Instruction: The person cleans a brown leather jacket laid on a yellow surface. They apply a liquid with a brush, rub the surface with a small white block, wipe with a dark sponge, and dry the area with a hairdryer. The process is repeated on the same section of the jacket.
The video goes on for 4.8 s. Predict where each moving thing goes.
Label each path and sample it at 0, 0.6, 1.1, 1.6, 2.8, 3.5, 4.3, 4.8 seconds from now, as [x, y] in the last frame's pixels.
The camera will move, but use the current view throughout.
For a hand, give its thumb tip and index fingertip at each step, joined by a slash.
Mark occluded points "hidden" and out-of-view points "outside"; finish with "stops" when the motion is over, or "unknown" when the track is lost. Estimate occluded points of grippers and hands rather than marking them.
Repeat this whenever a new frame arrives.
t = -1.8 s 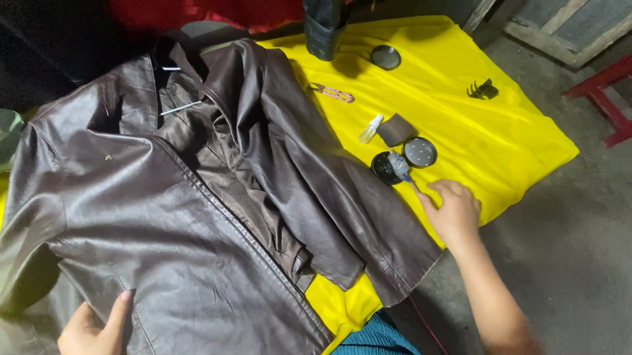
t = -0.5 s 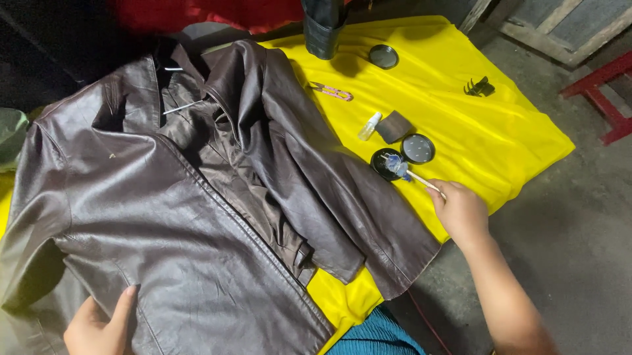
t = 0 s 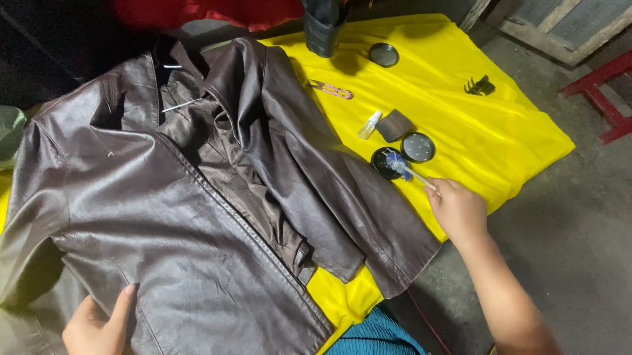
wooden stick brush with blue wrapped tip: [414, 175] [414, 174] [415, 175] [415, 171] [337, 314] [333, 308] [330, 314] [327, 330]
right hand: [427, 191]/[430, 181] [430, 185]/[431, 176] [427, 184]/[428, 177] [428, 181]/[436, 180] [359, 306]/[352, 296] [357, 308]/[349, 294] [358, 335]/[347, 318] [348, 344]/[336, 322]

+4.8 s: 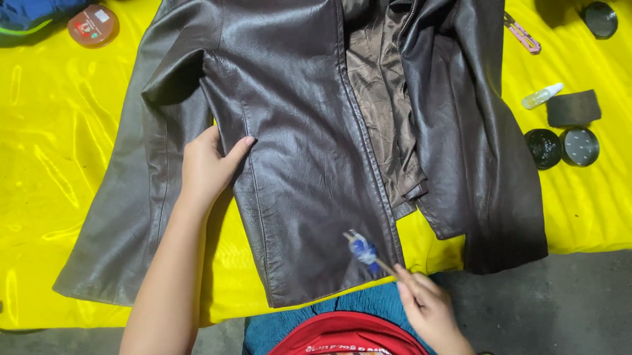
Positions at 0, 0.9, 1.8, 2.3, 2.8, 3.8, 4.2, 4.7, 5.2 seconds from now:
wooden stick brush with blue wrapped tip: [385, 267] [406, 265] [398, 261] [374, 256] [361, 261] [359, 253] [358, 256] [371, 214] [359, 197]
left hand: [250, 140]/[235, 141] [249, 140]/[236, 137] [249, 142]/[236, 138] [334, 296]/[363, 219] [328, 271]/[336, 251] [321, 265]/[335, 239] [321, 266]/[335, 238] [259, 150]/[256, 145] [250, 147]/[224, 169]
right hand: [401, 289]/[396, 265] [419, 292]/[418, 268] [415, 284]/[413, 266] [398, 273]/[387, 256] [391, 278]/[385, 258] [396, 277]/[391, 256] [393, 275]/[381, 255] [397, 244]/[393, 214] [377, 226]/[374, 204]

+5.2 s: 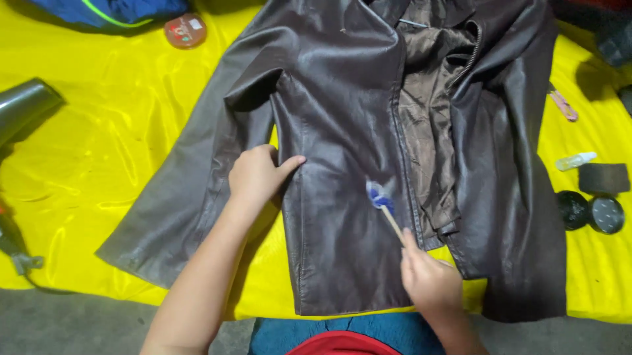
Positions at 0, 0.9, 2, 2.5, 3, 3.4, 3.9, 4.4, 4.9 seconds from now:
wooden stick brush with blue wrapped tip: [392, 222] [427, 238] [327, 276] [425, 278] [333, 297] [441, 293] [392, 293] [385, 293] [406, 265]
left hand: [305, 157]/[276, 172] [307, 157]/[275, 170] [308, 156]/[277, 168] [309, 157]/[275, 168] [309, 157]/[276, 168] [307, 157]/[274, 169] [300, 142]/[271, 154] [296, 143]/[268, 157] [379, 251]/[387, 228]
right hand: [406, 252]/[407, 231] [435, 281]/[438, 258] [357, 319]/[350, 293] [434, 330]/[436, 304] [368, 331]/[359, 309] [453, 342]/[457, 322] [418, 336]/[405, 306] [410, 328]/[408, 304] [424, 294]/[419, 276]

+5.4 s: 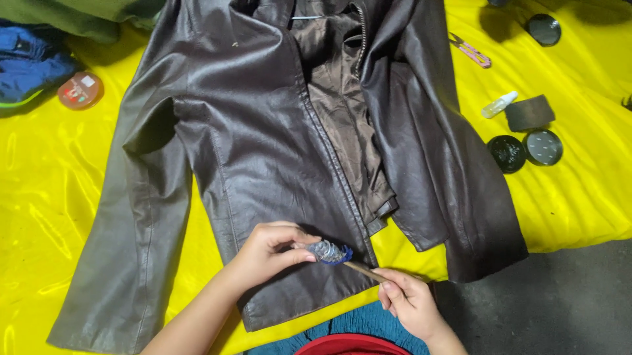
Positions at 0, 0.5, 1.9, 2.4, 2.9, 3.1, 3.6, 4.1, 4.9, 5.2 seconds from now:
wooden stick brush with blue wrapped tip: [355, 267] [361, 274] [527, 173] [557, 173] [460, 218] [354, 248] [283, 249] [379, 229] [385, 216] [296, 237]
left hand: [313, 259]/[318, 243] [321, 267]/[317, 264] [210, 167]/[211, 170] [215, 168]/[214, 170] [219, 172]/[218, 174] stops
right hand: [385, 286]/[374, 273] [391, 288]/[378, 277] [537, 202]/[535, 185] [573, 199]/[572, 185] [491, 241]/[473, 227] [395, 261]/[388, 250] [324, 254]/[308, 248] [412, 254]/[406, 245] [418, 246]/[415, 232] [335, 258]/[325, 245]

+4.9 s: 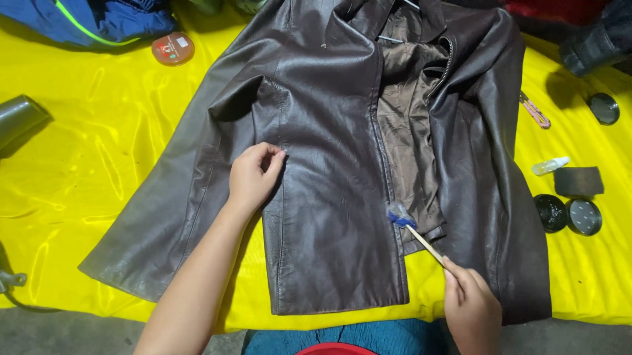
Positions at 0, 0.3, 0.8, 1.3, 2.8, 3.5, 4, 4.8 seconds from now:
wooden stick brush with blue wrapped tip: [420, 239] [339, 235] [408, 239] [291, 262] [339, 291] [317, 304] [460, 308] [592, 243]
left hand: [282, 154]/[280, 159] [282, 155]/[280, 159] [283, 154]/[281, 158] [283, 154]/[281, 157] [285, 156]/[282, 159] [285, 156]/[282, 157] [285, 155]/[282, 158] [355, 199]/[355, 153]
right hand: [448, 275]/[446, 262] [373, 264]/[365, 250] [438, 278]/[433, 269] [336, 284]/[316, 267] [385, 324]/[367, 304] [363, 325]/[345, 308] outside/[491, 326] [597, 283]/[592, 272]

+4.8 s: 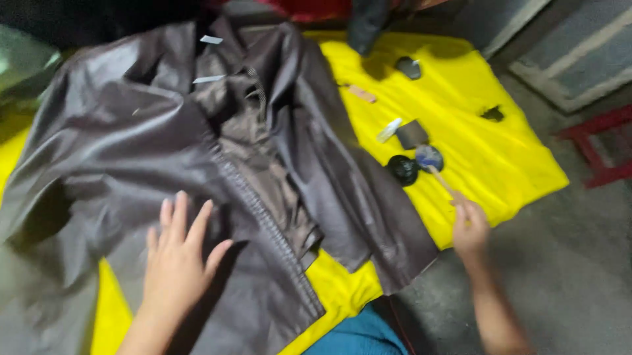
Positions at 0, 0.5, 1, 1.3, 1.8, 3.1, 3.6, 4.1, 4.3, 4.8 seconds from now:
wooden stick brush with blue wrapped tip: [440, 180] [426, 181] [420, 180] stops
dark rectangular sponge: [412, 134] [412, 134] [412, 129] [317, 168] [156, 288] [201, 254] [211, 246] [169, 263] [191, 240] [204, 249]
left hand: [229, 248]/[207, 205] [220, 203]/[195, 172] [134, 202]/[127, 211] [145, 235]/[126, 251] [136, 251]/[124, 261] [157, 284]/[124, 267] [150, 256]/[170, 252] [151, 246]/[179, 242] [133, 244]/[183, 240] [124, 245]/[190, 232]
right hand: [461, 207]/[455, 200] [438, 204]/[441, 188] [404, 131]/[414, 119] [293, 168]/[306, 165] [158, 299]/[147, 290] [202, 251]/[198, 230] [214, 243]/[212, 222] [157, 269]/[153, 260] [184, 234]/[185, 225] [198, 243]/[198, 235]

